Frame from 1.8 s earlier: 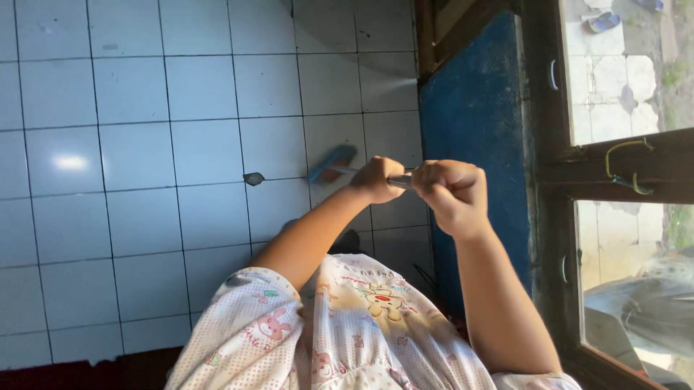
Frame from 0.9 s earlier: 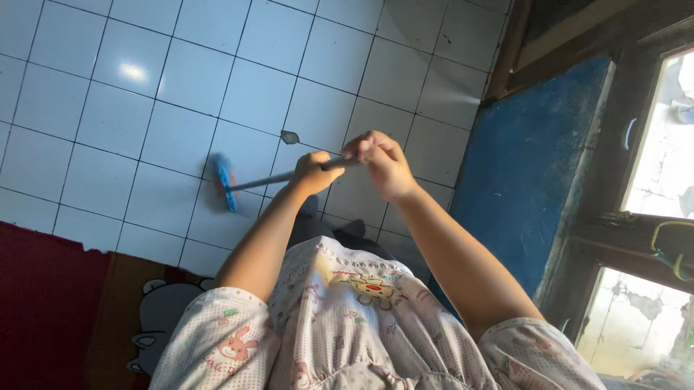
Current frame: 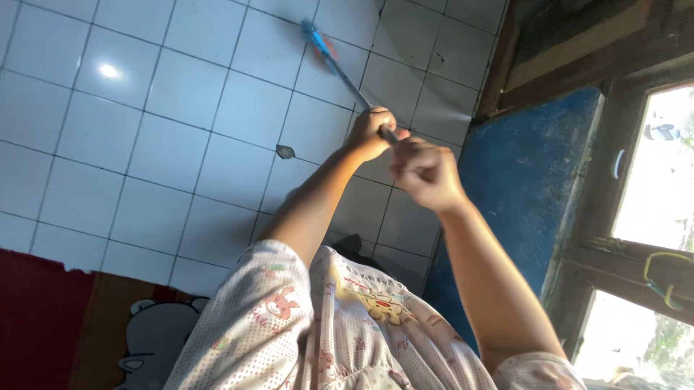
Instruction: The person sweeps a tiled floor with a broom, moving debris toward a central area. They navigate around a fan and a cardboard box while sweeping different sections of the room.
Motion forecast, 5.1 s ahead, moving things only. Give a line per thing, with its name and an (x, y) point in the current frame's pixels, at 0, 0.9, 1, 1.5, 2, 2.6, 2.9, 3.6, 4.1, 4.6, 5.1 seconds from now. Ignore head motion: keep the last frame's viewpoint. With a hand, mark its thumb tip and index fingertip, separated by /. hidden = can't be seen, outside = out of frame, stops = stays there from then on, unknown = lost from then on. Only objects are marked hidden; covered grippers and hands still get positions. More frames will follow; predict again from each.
blue broom with grey handle: (356, 95) (245, 47) (270, 22) outside (405, 63) (513, 99) (515, 121) (600, 24) outside outside outside
left hand: (408, 134)/(385, 130) (330, 58)/(311, 66) (353, 44)/(333, 50) (426, 62)/(406, 52) (461, 102)/(440, 104) (565, 163)/(543, 155) (533, 174)/(521, 170) (611, 116)/(591, 108) (564, 68)/(547, 67) (572, 7)/outside outside
right hand: (396, 171)/(403, 174) (329, 24)/(334, 38) (337, 12)/(345, 25) (462, 17)/(471, 27) (482, 73)/(482, 83) (679, 145)/(673, 161) (598, 161)/(594, 159) outside outside outside outside

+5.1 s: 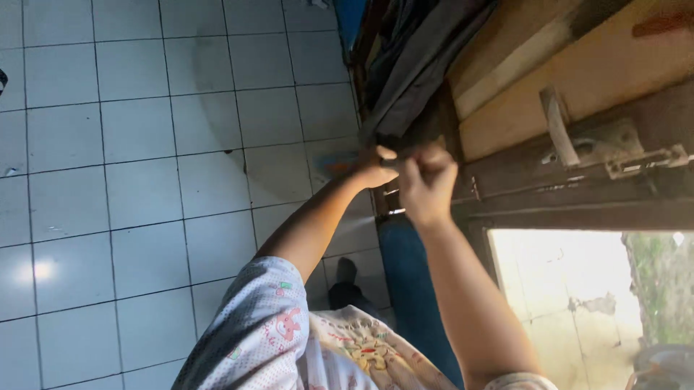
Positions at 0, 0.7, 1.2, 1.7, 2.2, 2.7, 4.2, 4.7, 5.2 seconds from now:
blue broom with grey handle: (356, 163) (293, 189) (248, 280) (281, 174) (152, 311) outside outside outside outside
left hand: (398, 170)/(390, 167) (372, 171)/(356, 163) (301, 225)/(294, 239) (325, 171)/(318, 170) (238, 221)/(225, 225) (151, 349)/(146, 362) (81, 350)/(68, 352) outside (54, 262)/(56, 264)
right hand: (402, 161)/(404, 170) (444, 153)/(452, 157) (311, 225)/(322, 233) (315, 235)/(325, 233) (208, 276)/(226, 266) outside outside outside outside

